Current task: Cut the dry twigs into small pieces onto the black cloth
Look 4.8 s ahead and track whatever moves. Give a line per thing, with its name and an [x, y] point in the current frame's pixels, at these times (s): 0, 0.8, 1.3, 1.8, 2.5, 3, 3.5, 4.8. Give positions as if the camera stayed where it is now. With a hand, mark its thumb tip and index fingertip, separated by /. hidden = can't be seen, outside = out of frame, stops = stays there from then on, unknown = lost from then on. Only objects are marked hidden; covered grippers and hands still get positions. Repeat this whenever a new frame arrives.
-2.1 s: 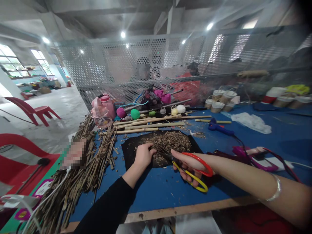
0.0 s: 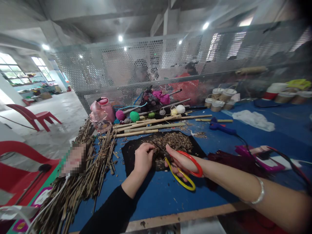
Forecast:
scissors with red and yellow handles: [176, 164] [188, 170] [193, 170] [206, 170] [210, 166] [196, 165] [180, 157] [204, 141]
pile of chopped twig pieces: [166, 144] [166, 144] [166, 144] [170, 150] [176, 147] [170, 146] stops
left hand: [151, 150]/[156, 148] [144, 145]/[147, 141] [135, 152]/[138, 148] [155, 153]/[153, 145] [167, 149]/[167, 145] [162, 152]/[157, 140] [161, 152]/[163, 148] [136, 159]/[133, 155]
right hand: [167, 145]/[166, 166] [175, 149]/[176, 171] [182, 150]/[181, 170] [193, 150]/[188, 168] [199, 148]/[189, 162] [181, 146]/[184, 169] [169, 143]/[175, 160] [198, 142]/[198, 136]

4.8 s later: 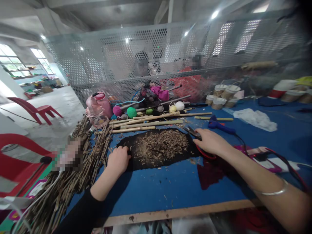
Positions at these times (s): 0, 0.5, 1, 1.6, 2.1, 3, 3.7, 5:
pile of chopped twig pieces: [162, 146] [162, 146] [165, 143] [166, 148] [162, 147] [158, 150] [161, 150] [151, 145]
left hand: [130, 155]/[128, 151] [133, 157]/[130, 151] [157, 146]/[144, 133] [164, 138]/[162, 139] [156, 131]/[153, 127] [141, 135]/[142, 134] [147, 140]/[148, 134] [188, 155]/[185, 156]
right hand: [194, 140]/[195, 134] [187, 143]/[182, 137] [179, 136]/[174, 131] [171, 141]/[164, 137] [178, 138]/[170, 133] [180, 139]/[172, 135] stops

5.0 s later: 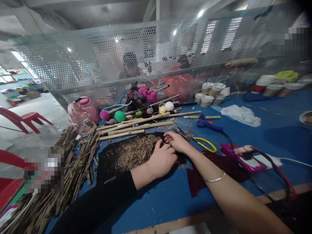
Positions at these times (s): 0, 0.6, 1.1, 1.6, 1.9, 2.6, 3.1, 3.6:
pile of chopped twig pieces: [140, 150] [155, 148] [155, 150] [147, 158] [149, 157] [149, 154] [151, 154] [147, 155]
left hand: [176, 160]/[174, 160] [162, 161]/[163, 156] [157, 162]/[144, 137] [145, 140]/[146, 138] [145, 137]/[147, 135] [134, 132]/[137, 130] [135, 135]/[139, 131] unknown
right hand: [170, 143]/[164, 137] [171, 143]/[163, 138] [164, 135]/[162, 129] [147, 140]/[144, 142] [148, 137]/[146, 140] [155, 128]/[151, 134] [158, 129]/[154, 133] [137, 131]/[137, 132]

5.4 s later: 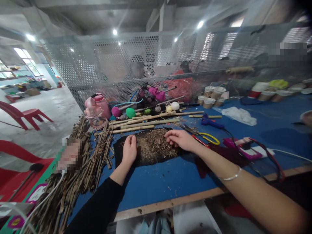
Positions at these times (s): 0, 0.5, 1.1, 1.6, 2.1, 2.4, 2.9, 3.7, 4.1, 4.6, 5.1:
pile of chopped twig pieces: [154, 146] [149, 142] [148, 141] [150, 140] [164, 141] [162, 141] [161, 143] [159, 143] [158, 141] [163, 145] [162, 144]
black cloth: [150, 149] [149, 149] [151, 148] [152, 147] [156, 147] stops
left hand: [137, 137]/[137, 136] [179, 153]/[178, 151] [179, 144]/[178, 148] [179, 142]/[179, 146] [166, 152]/[154, 128] [161, 155]/[151, 130] [156, 148]/[156, 147] [143, 138]/[147, 135] [153, 130]/[157, 132] [160, 144]/[161, 138] [160, 143]/[157, 140]
right hand: [171, 140]/[166, 140] [191, 150]/[184, 146] [193, 152]/[188, 144] [193, 151]/[187, 144] [185, 151]/[180, 141] [174, 149]/[168, 134] [167, 147]/[163, 142] [170, 133]/[166, 130] [159, 138]/[153, 129] [169, 142]/[156, 137] [170, 141]/[160, 142]

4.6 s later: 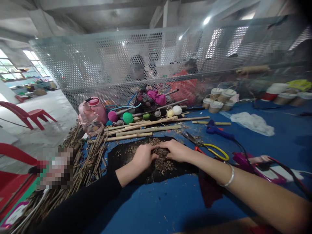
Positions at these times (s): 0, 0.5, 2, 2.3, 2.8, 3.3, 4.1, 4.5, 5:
left hand: [158, 156]/[159, 149] [157, 155]/[155, 151] [157, 141]/[159, 141] [155, 139]/[157, 139] [154, 135]/[157, 137] [150, 140]/[157, 139] [158, 145]/[155, 139] [158, 140]/[160, 146] [156, 136]/[158, 138]
right hand: [168, 155]/[153, 148] [169, 152]/[158, 153] [159, 141]/[155, 142] [158, 139]/[155, 138] [159, 133]/[155, 136] [159, 173]/[155, 140] [167, 135]/[160, 139] [161, 137]/[159, 140] [163, 133]/[159, 136]

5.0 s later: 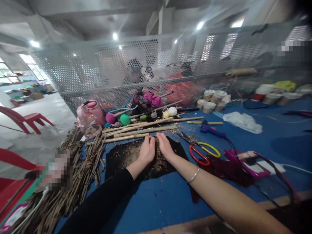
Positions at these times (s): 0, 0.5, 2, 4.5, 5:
pile of chopped twig pieces: [156, 156] [152, 155] [160, 152] [147, 152] [153, 151]
left hand: [152, 136]/[154, 138] [133, 149]/[133, 143] [169, 164]/[163, 138] unknown
right hand: [159, 132]/[156, 136] [164, 143]/[164, 133] [164, 141]/[157, 139] [147, 155]/[147, 151] [150, 137]/[147, 139]

